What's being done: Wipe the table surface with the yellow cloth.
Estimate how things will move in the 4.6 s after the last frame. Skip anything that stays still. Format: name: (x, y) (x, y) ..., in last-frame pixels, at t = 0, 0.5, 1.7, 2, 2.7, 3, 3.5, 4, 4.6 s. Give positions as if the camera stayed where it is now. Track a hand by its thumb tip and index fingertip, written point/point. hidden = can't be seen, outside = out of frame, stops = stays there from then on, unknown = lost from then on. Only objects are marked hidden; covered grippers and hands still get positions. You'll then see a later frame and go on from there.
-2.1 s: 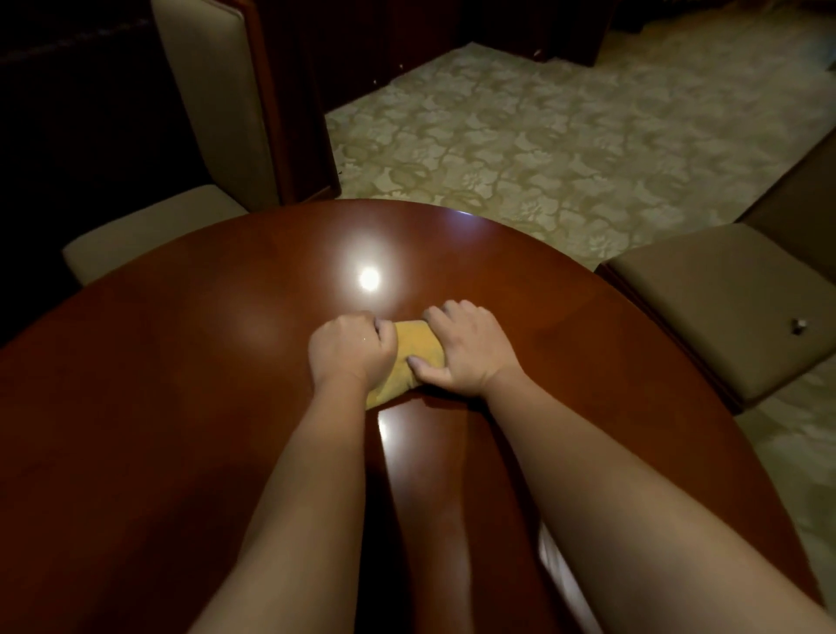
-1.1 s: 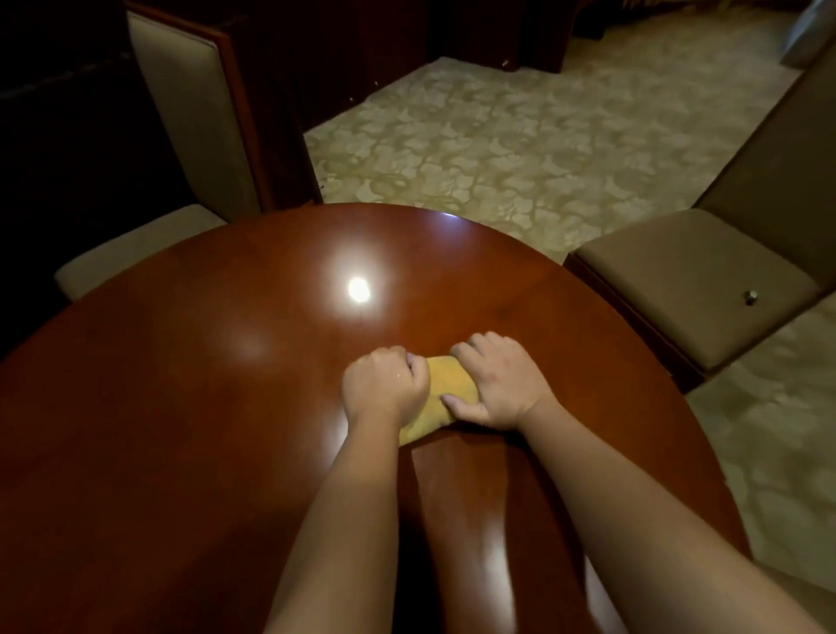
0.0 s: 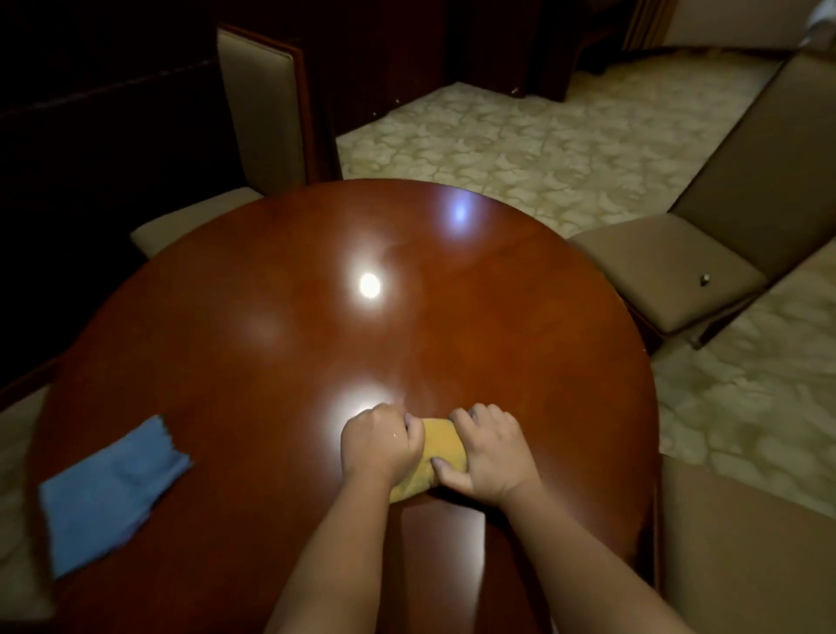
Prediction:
yellow cloth: (427, 456) (358, 584) (361, 540) (365, 588) (361, 560) (355, 579) (352, 590) (347, 577) (355, 581)
left hand: (406, 411)/(397, 425) (329, 531)/(323, 544) (328, 506)/(325, 534) (342, 560)/(335, 541) (308, 571)/(315, 518) (292, 551)/(273, 578) (288, 557)/(309, 523) (322, 614)/(340, 522) (325, 557)/(318, 577)
right hand: (432, 457)/(462, 436) (361, 596)/(395, 547) (364, 545)/(392, 502) (383, 617)/(389, 519) (411, 538)/(414, 497) (420, 496)/(423, 510) (388, 509)/(412, 462) (385, 586)/(365, 523) (379, 588)/(376, 537)

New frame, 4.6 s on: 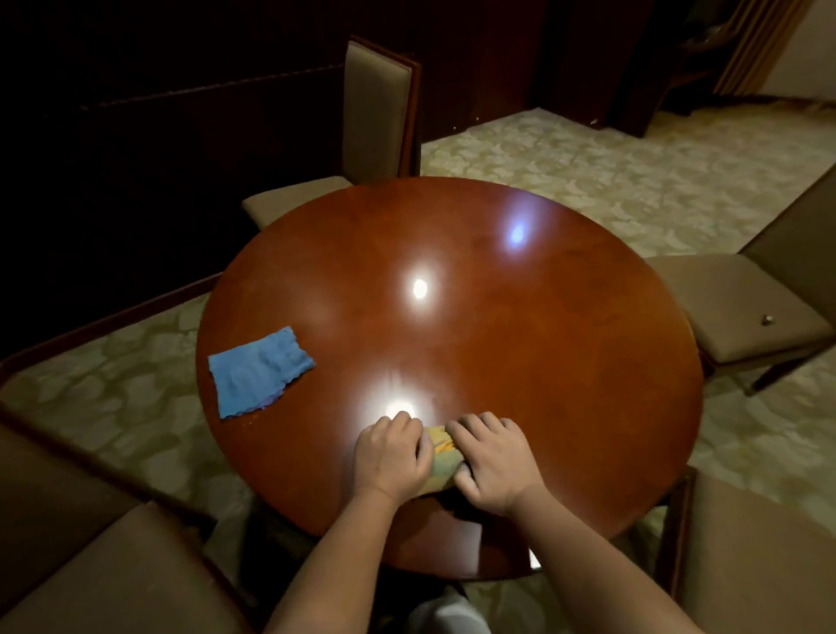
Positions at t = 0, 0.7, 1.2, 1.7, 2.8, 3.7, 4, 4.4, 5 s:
yellow cloth: (439, 459) (429, 329) (431, 363) (489, 428) (492, 254) (421, 426) (397, 436) (395, 328) (386, 369)
left hand: (422, 433)/(412, 450) (415, 296)/(409, 313) (413, 330)/(406, 349) (474, 387)/(465, 402) (486, 228)/(475, 242) (410, 390)/(400, 408) (382, 399)/(375, 416) (382, 298)/(376, 311) (367, 342)/(361, 361)
right hand: (457, 467)/(455, 436) (433, 316)/(452, 315) (431, 349)/(453, 348) (492, 414)/(517, 412) (497, 240)/(511, 248) (428, 413)/(457, 416) (404, 419)/(432, 417) (401, 312)/(424, 315) (388, 352)/(413, 350)

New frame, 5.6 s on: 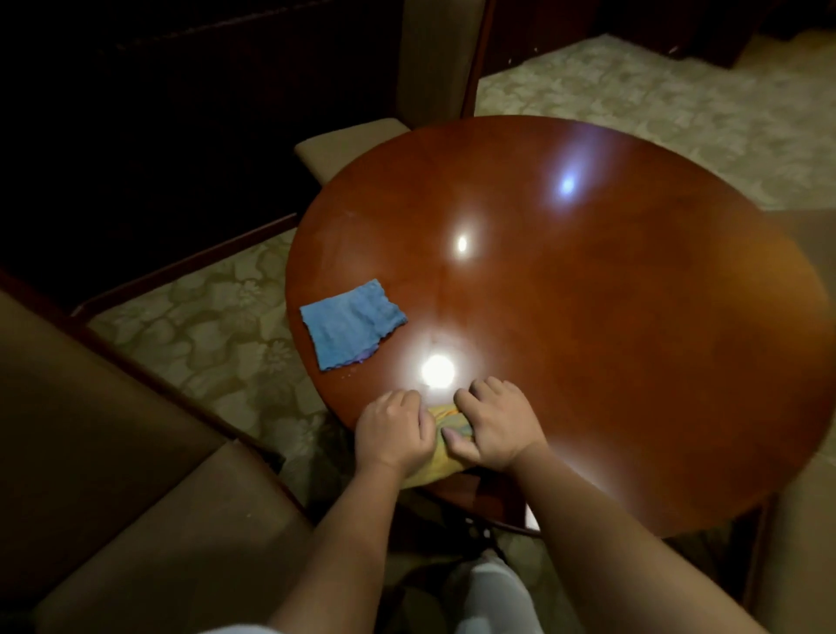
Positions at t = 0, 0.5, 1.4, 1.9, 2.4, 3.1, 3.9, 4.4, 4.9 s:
yellow cloth: (439, 444) (397, 357) (508, 440) (594, 460) (439, 562) (371, 414) (412, 394) (405, 396) (398, 410)
left hand: (422, 407)/(412, 423) (373, 330)/(368, 349) (487, 406)/(474, 422) (586, 423)/(569, 432) (434, 498)/(424, 504) (343, 344)/(335, 369) (362, 363)/(355, 335) (354, 361)/(342, 335) (356, 391)/(361, 403)
right hand: (441, 424)/(468, 410) (394, 333)/(416, 322) (515, 422)/(535, 407) (601, 449)/(634, 452) (445, 554)/(469, 516) (415, 399)/(413, 354) (440, 334)/(439, 320) (433, 321)/(433, 313) (417, 321)/(425, 335)

